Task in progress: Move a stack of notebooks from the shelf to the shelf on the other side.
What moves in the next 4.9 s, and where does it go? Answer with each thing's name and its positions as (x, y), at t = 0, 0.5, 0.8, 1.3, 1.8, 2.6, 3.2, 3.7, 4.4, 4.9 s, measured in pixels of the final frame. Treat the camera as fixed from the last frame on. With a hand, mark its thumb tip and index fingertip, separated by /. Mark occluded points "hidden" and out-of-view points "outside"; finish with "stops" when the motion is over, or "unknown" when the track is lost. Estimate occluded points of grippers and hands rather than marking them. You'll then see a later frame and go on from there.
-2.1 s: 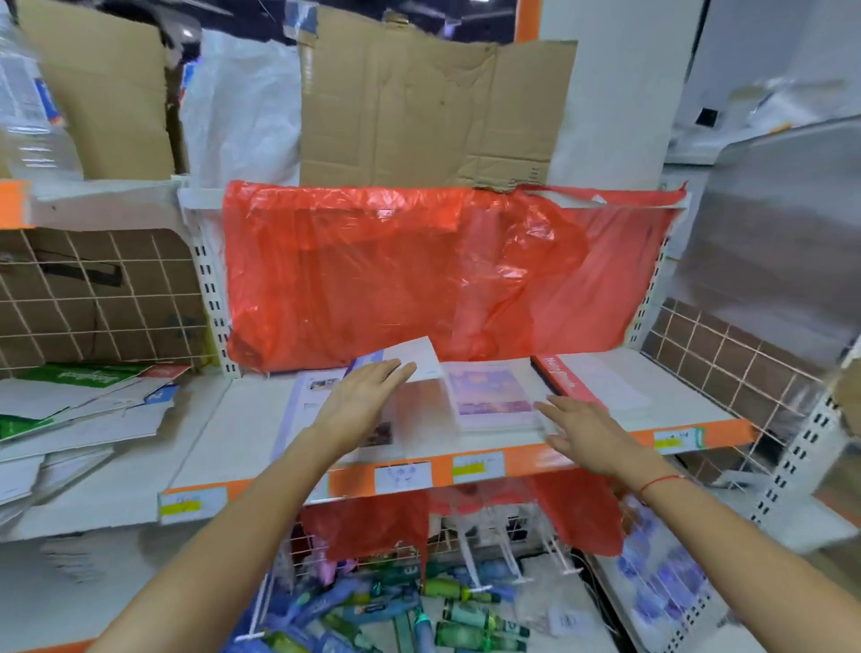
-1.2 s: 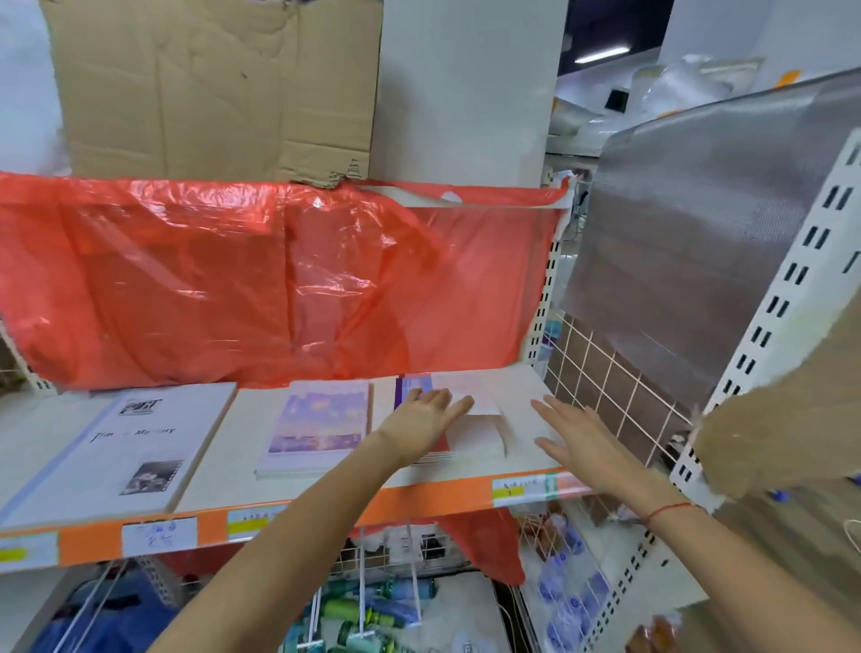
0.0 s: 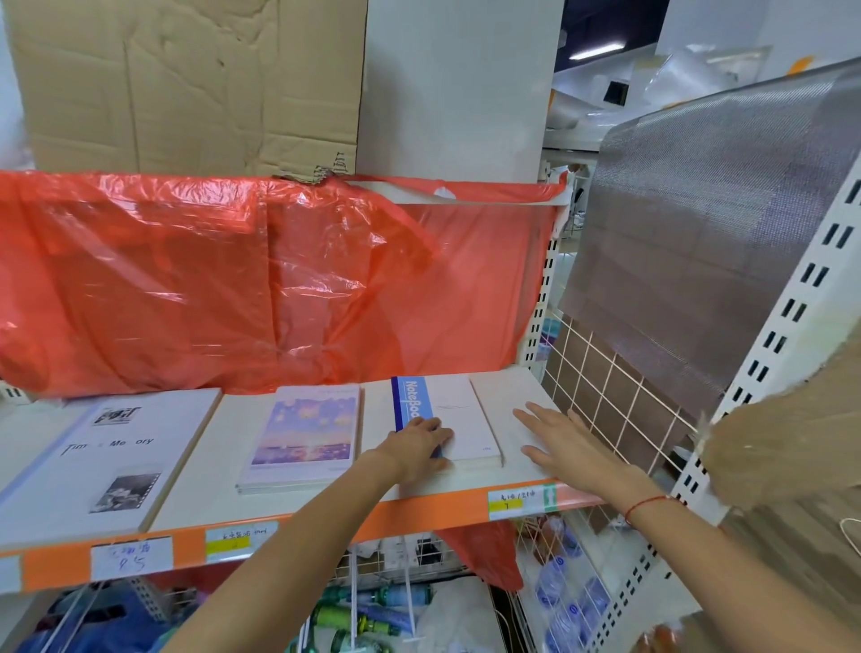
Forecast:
blue and white notebook: (445, 417) (444, 417) (441, 416) (460, 403) stops
left hand: (447, 460)/(448, 426) (445, 442)/(439, 413) (400, 436)/(396, 409) (176, 464)/(172, 436) outside outside outside outside outside outside
right hand: (523, 443)/(516, 402) (518, 439)/(510, 398) (480, 445)/(474, 407) (301, 453)/(296, 417) outside outside outside outside outside outside

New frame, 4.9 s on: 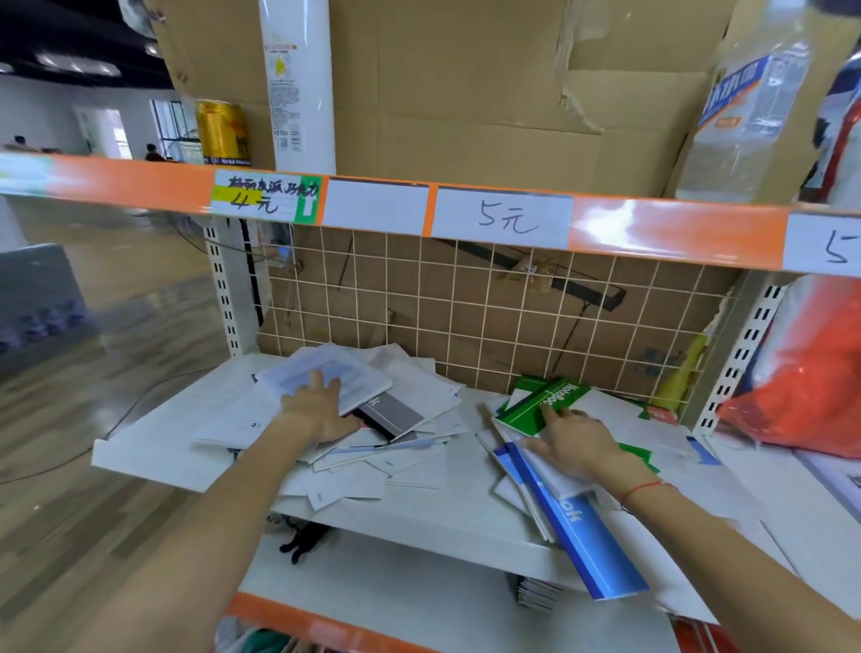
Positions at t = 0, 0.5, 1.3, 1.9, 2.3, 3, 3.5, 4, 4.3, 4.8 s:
lavender Moment notebook: (324, 376) (322, 373) (318, 382) (328, 381) (508, 366) outside outside outside outside outside
green and white notebook: (572, 415) (575, 417) (589, 422) (606, 426) (770, 467) outside outside outside outside outside
left hand: (361, 418)/(337, 373) (345, 398)/(331, 392) (324, 416)/(331, 386) (324, 413)/(347, 371) (456, 436)/(509, 387) outside outside outside outside outside
right hand: (519, 434)/(542, 413) (565, 435)/(556, 425) (590, 465)/(557, 411) (607, 474)/(576, 409) (795, 519)/(743, 440) outside outside outside outside outside

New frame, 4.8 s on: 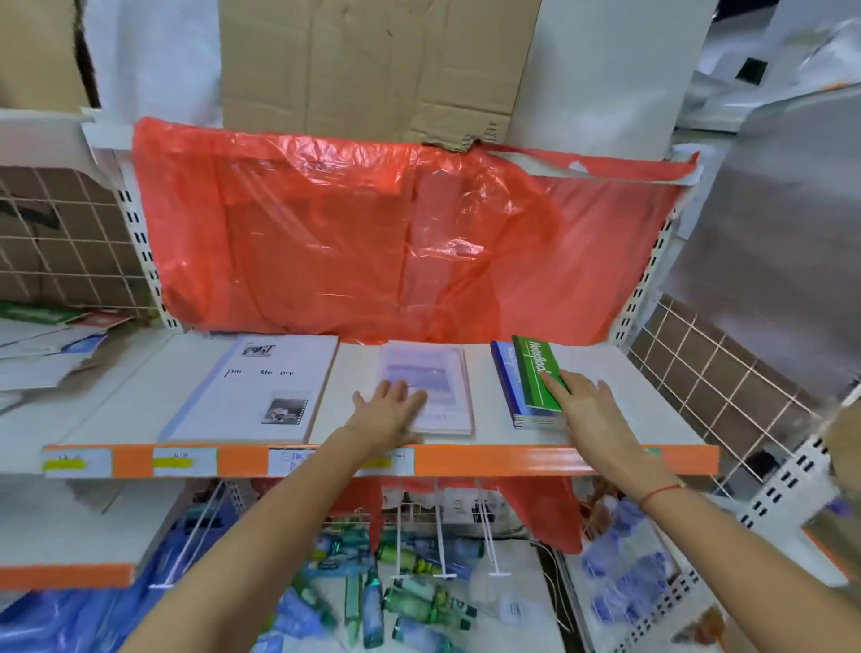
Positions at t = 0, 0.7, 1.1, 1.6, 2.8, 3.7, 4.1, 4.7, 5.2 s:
green and white notebook: (565, 378) (570, 371) (564, 375) (553, 378) (548, 377) stops
left hand: (420, 436)/(420, 396) (424, 422)/(420, 386) (425, 421)/(421, 386) (434, 383)/(419, 371) (430, 370)/(422, 353) (427, 369)/(422, 351) (436, 362)/(424, 347) (430, 368)/(426, 351) (355, 385)/(346, 357)
right hand: (607, 451)/(557, 393) (593, 401)/(554, 355) (586, 404)/(549, 359) (549, 409)/(525, 379) (556, 419)/(528, 378) (559, 420)/(525, 378) (546, 420)/(525, 378) (535, 416)/(523, 376) (434, 385)/(424, 350)

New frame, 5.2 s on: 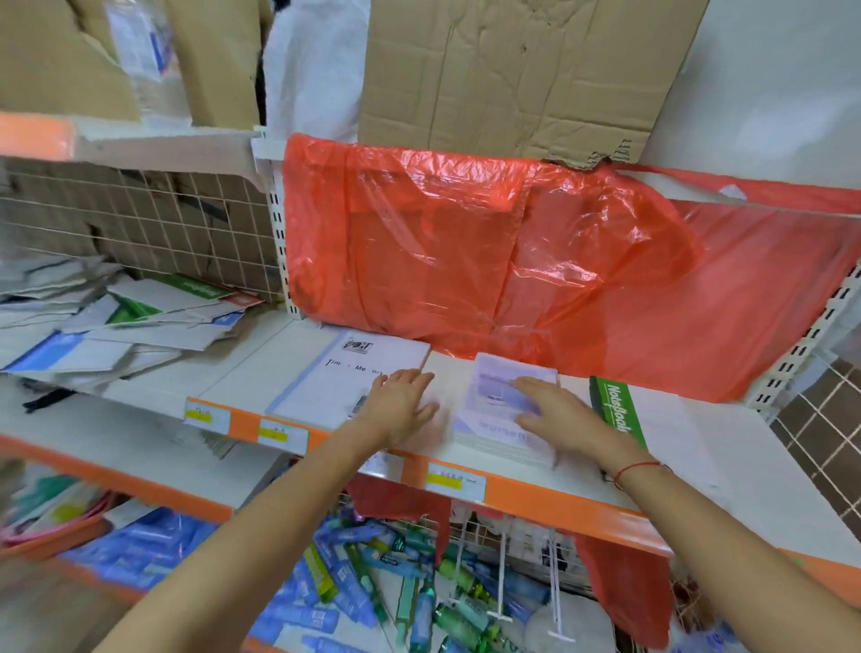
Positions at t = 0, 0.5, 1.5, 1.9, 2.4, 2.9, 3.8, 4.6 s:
white Time Memory notebook with photos: hidden outside outside outside (2, 286) (8, 287) (40, 268) (82, 313)
second green and white notebook: (155, 302) (155, 302) (155, 302) (155, 303) (193, 317) (181, 311) (162, 299) (154, 293)
left hand: (434, 398)/(430, 368) (157, 387)/(155, 356) outside outside outside outside outside outside/(4, 299)
right hand: (515, 414)/(510, 374) (271, 366)/(270, 331) (102, 300)/(113, 290) (110, 296)/(126, 281) (115, 292)/(137, 294) (115, 289)/(120, 296) (106, 300)/(112, 288) (105, 300)/(111, 283)

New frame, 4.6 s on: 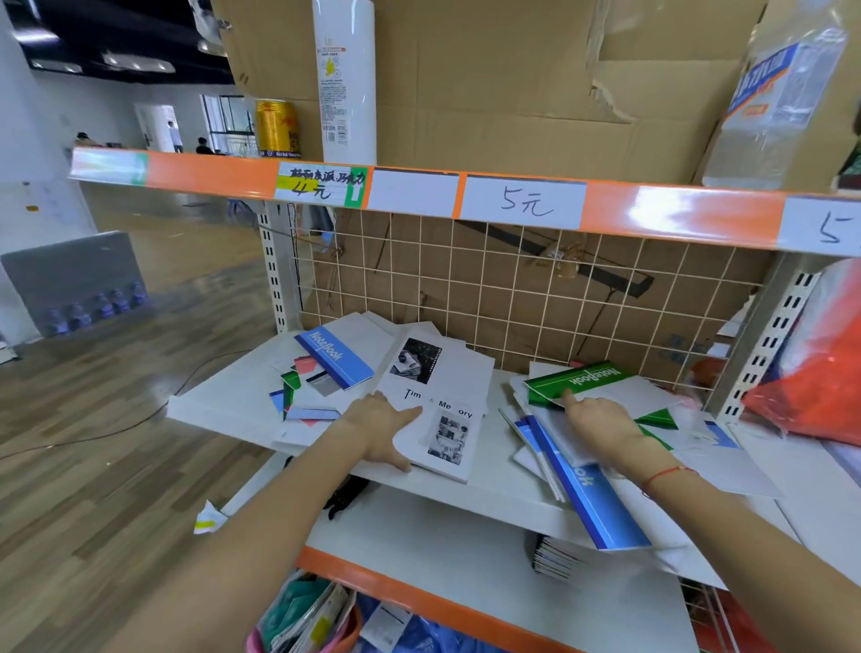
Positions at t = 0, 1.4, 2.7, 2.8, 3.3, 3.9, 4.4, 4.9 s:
white Time Memory notebook with photos: (430, 401) (442, 384) outside outside outside outside outside outside
second green and white notebook: (599, 393) (618, 407) outside outside outside outside outside outside
left hand: (413, 464)/(423, 399) (396, 399)/(443, 370) outside outside outside outside outside outside
right hand: (583, 410)/(565, 382) (620, 452)/(611, 400) outside outside outside outside outside outside

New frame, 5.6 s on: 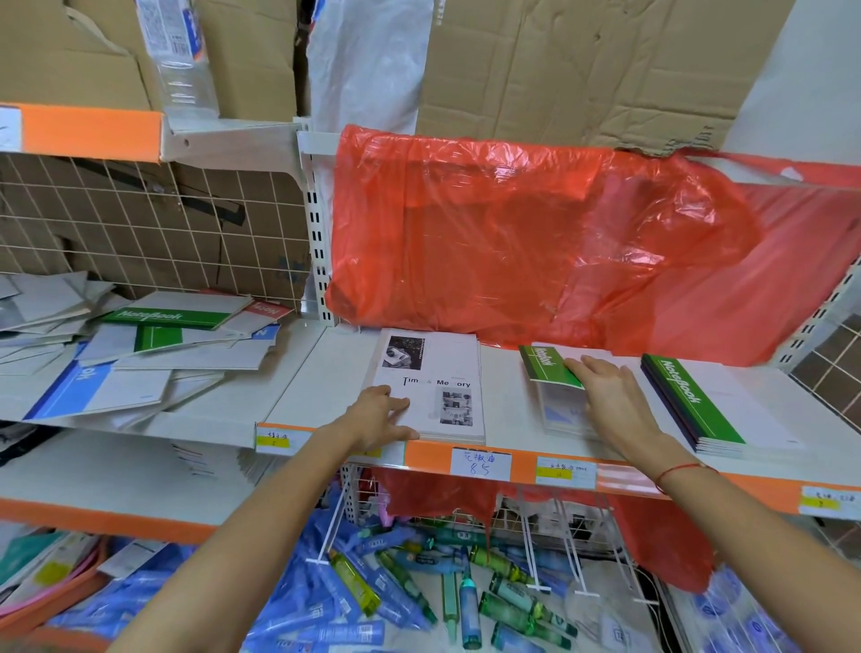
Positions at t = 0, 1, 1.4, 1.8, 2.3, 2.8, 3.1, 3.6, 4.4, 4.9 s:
second green and white notebook: (572, 368) (582, 371) (593, 370) (703, 371) (736, 398) (738, 405) (729, 402) (724, 401) (730, 403) (731, 403)
left hand: (417, 433)/(406, 395) (414, 431)/(407, 397) (428, 424)/(412, 395) (505, 378)/(493, 354) (616, 390)/(586, 385) (658, 380)/(616, 364) (652, 379)/(610, 363) (631, 378)/(604, 361) (677, 411)/(665, 418) (677, 413)/(666, 415)
right hand: (599, 403)/(573, 357) (607, 404)/(584, 358) (630, 411)/(597, 370) (731, 415)/(702, 375) (747, 443)/(719, 400) (739, 455)/(714, 404) (730, 450)/(705, 400) (728, 450)/(702, 401) (796, 437)/(797, 439) (795, 435)/(802, 439)

